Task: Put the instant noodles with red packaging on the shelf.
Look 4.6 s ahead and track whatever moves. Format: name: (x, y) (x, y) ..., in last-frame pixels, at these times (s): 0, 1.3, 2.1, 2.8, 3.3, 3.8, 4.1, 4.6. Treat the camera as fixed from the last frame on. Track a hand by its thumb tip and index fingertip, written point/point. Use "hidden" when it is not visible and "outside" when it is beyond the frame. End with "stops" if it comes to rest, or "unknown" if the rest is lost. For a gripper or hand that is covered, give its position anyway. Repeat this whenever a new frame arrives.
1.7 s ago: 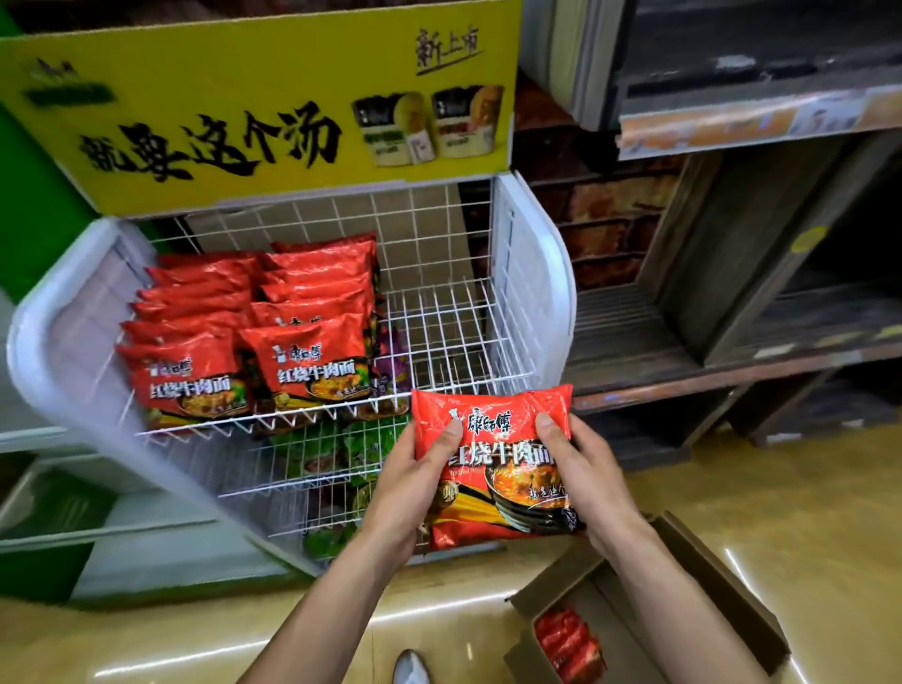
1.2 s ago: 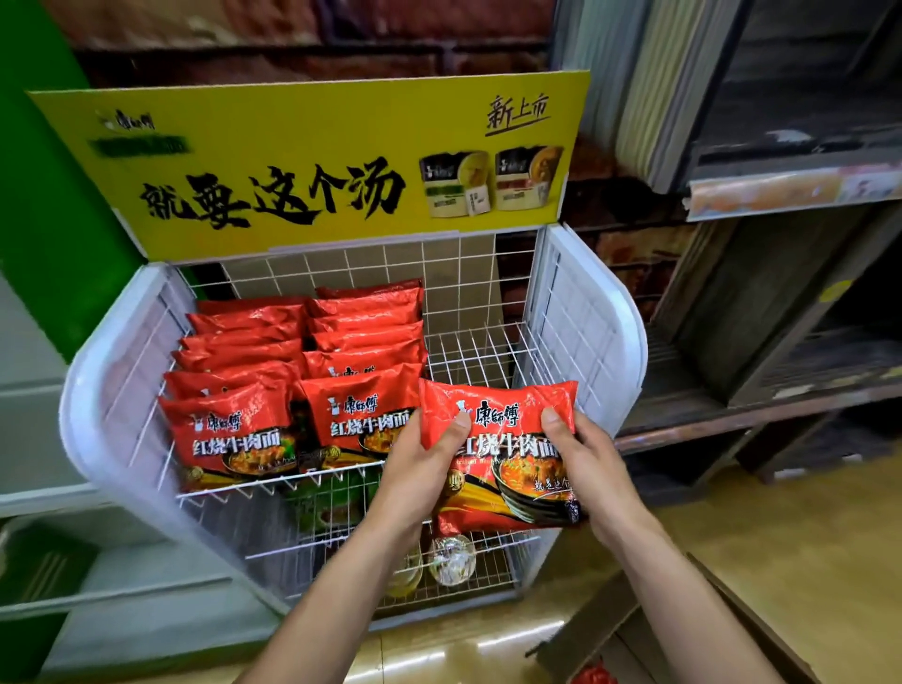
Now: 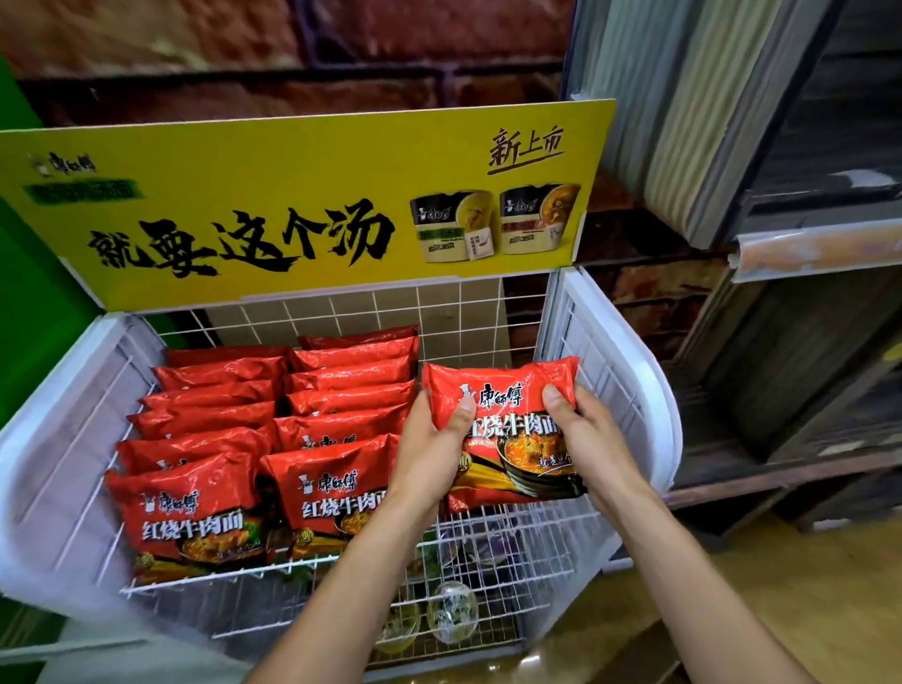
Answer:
pair of red instant noodle packets: (505, 433) (486, 354) (495, 358) stops
left hand: (474, 392)/(464, 378) (459, 343)/(442, 325) (466, 342)/(464, 323) (474, 381)/(433, 355) (479, 405)/(439, 372) (499, 435)/(478, 401) (534, 469)/(523, 432) (645, 576)/(646, 542)
right hand: (545, 385)/(535, 382) (519, 333)/(515, 338) (528, 344)/(522, 345) (518, 367)/(535, 346) (522, 397)/(536, 377) (526, 437)/(528, 418) (550, 476)/(545, 456) (663, 577)/(661, 558)

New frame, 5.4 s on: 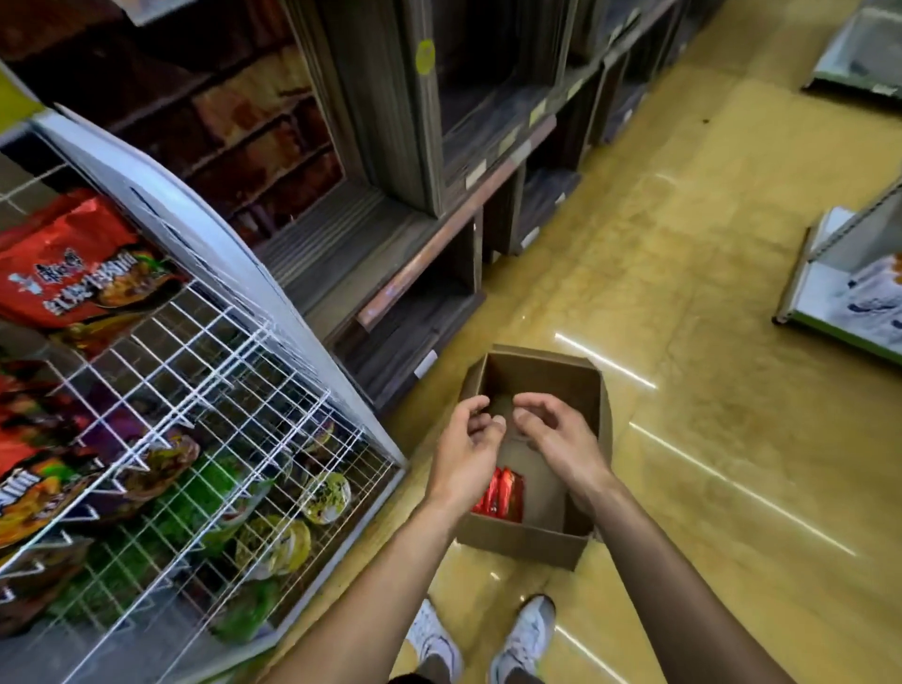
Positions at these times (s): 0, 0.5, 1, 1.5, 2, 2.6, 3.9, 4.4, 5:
red instant noodle packet: (514, 496) (514, 496) (514, 496) (514, 496) (514, 496) (510, 499) (519, 465) (518, 455) (520, 454)
left hand: (501, 415)/(492, 396) (526, 452)/(522, 434) (519, 472)/(520, 462) (514, 480)/(516, 471) (514, 465)/(518, 458) (505, 475)/(517, 465) (522, 447)/(521, 447) (510, 423)/(507, 427) (498, 416)/(500, 425)
right hand: (517, 409)/(512, 396) (546, 450)/(541, 438) (534, 479)/(535, 470) (527, 477)/(526, 471) (518, 464)/(518, 455) (526, 461)/(527, 450) (525, 469)/(533, 451) (525, 458)/(532, 447) (540, 438)/(538, 437)

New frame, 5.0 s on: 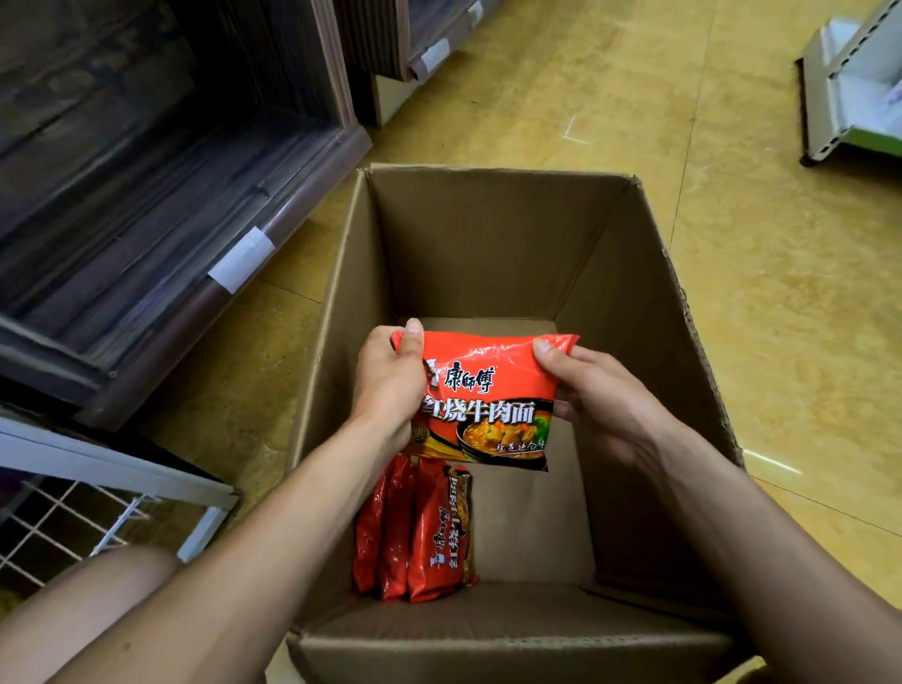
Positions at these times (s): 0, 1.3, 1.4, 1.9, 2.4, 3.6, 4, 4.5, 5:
red instant noodle packet: (483, 399) (556, 367) (555, 367) (554, 364) (563, 356) (555, 404) (547, 429) (548, 409) (540, 390)
red instant noodle packet: (441, 530) (456, 536) (458, 535) (468, 534) (465, 406) (523, 424) (519, 449) (541, 417) (545, 390)
left hand: (410, 314)/(417, 339) (447, 485)/(445, 464) (449, 491)/(443, 470) (485, 498)/(471, 487) (453, 377)/(462, 389) (499, 349)/(506, 348) (504, 347)/(496, 346) (467, 328)/(468, 337) (515, 335)/(486, 289)
right hand: (531, 346)/(521, 352) (592, 312)/(570, 321) (590, 312)/(570, 322) (590, 308)/(570, 318) (607, 300)/(581, 306) (533, 353)/(515, 365) (520, 360)/(510, 386) (557, 331)/(545, 355) (588, 319)/(571, 330)

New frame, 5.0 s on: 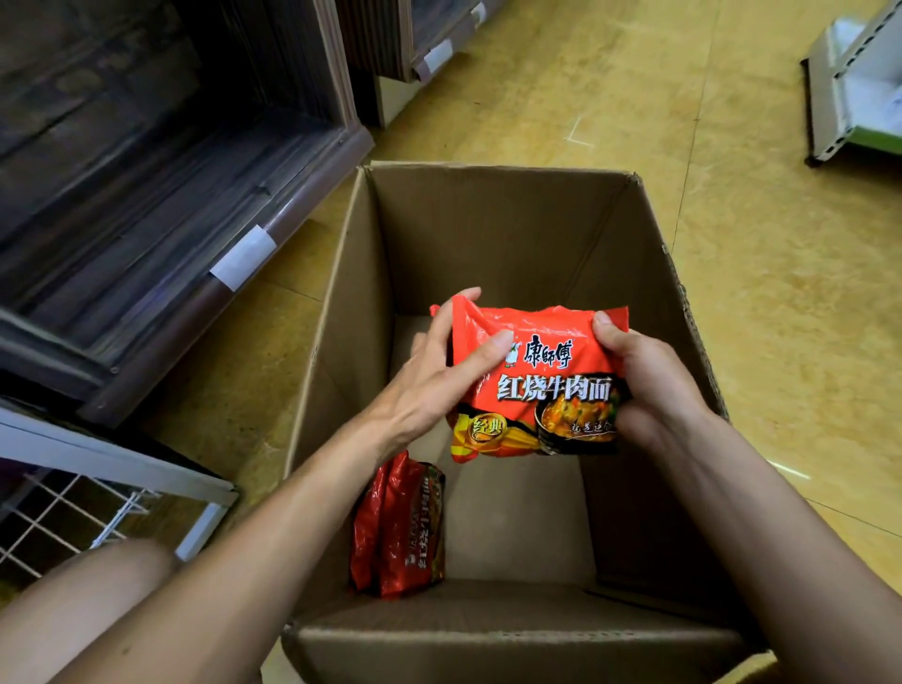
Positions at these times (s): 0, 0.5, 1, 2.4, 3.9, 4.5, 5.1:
red instant noodle packet: (536, 384) (517, 380) (502, 383) (510, 538) hidden hidden hidden
red instant noodle packet: (538, 381) (522, 373) (504, 373) (519, 562) hidden hidden hidden
left hand: (512, 330)/(484, 285) (490, 340)/(485, 328) (468, 332)/(474, 326) (449, 445)/(457, 468) unknown
right hand: (586, 316)/(570, 327) (569, 313)/(546, 331) (540, 322)/(530, 330) (604, 447)/(563, 459) unknown

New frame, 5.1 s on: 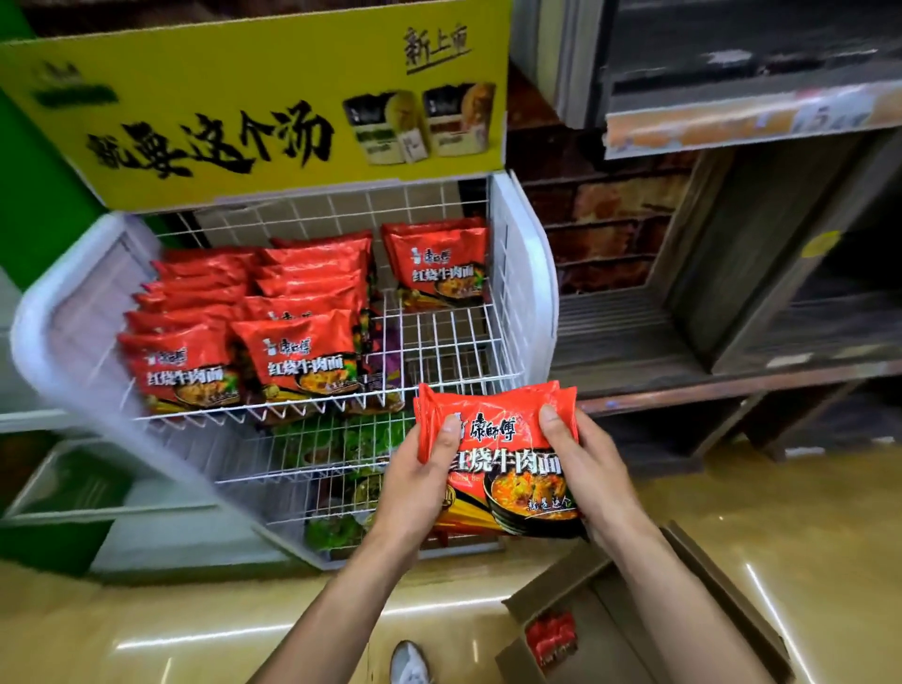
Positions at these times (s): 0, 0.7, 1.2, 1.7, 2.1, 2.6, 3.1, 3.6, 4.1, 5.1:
red instant noodle packet: (493, 458) (393, 386) (403, 339) (430, 296) (434, 270) (438, 253) (428, 254) stops
red instant noodle packet: (500, 464) (395, 392) (405, 345) (434, 303) (439, 288) (444, 282) (443, 293) (431, 294) stops
left hand: (461, 414)/(472, 415) (356, 346)/(374, 349) (367, 305)/(380, 303) (400, 268)/(408, 264) (407, 261)/(407, 253) (414, 274)/(415, 244) (416, 283)/(389, 259) (401, 273)/(384, 267) (402, 276)/(385, 268) (406, 319)/(375, 285)
right hand: (542, 405)/(531, 405) (437, 339)/(438, 339) (442, 296)/(446, 299) (462, 267)/(462, 264) (460, 257)/(458, 255) (473, 263)/(465, 249) (471, 263)/(477, 269) (457, 267)/(466, 269) (455, 266)/(467, 269) (460, 277)/(473, 274)

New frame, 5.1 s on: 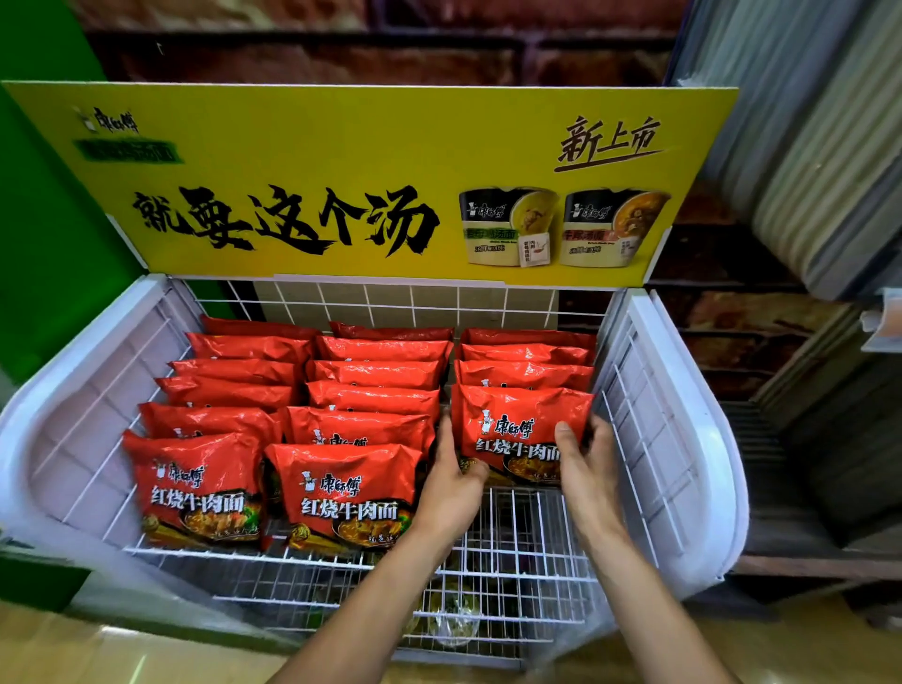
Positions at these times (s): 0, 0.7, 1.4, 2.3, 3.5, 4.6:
left hand: (485, 461)/(448, 403) (488, 521)/(465, 453) (550, 664)/(562, 609) outside outside outside
right hand: (564, 419)/(577, 409) (547, 505)/(571, 470) outside/(592, 660) outside outside outside

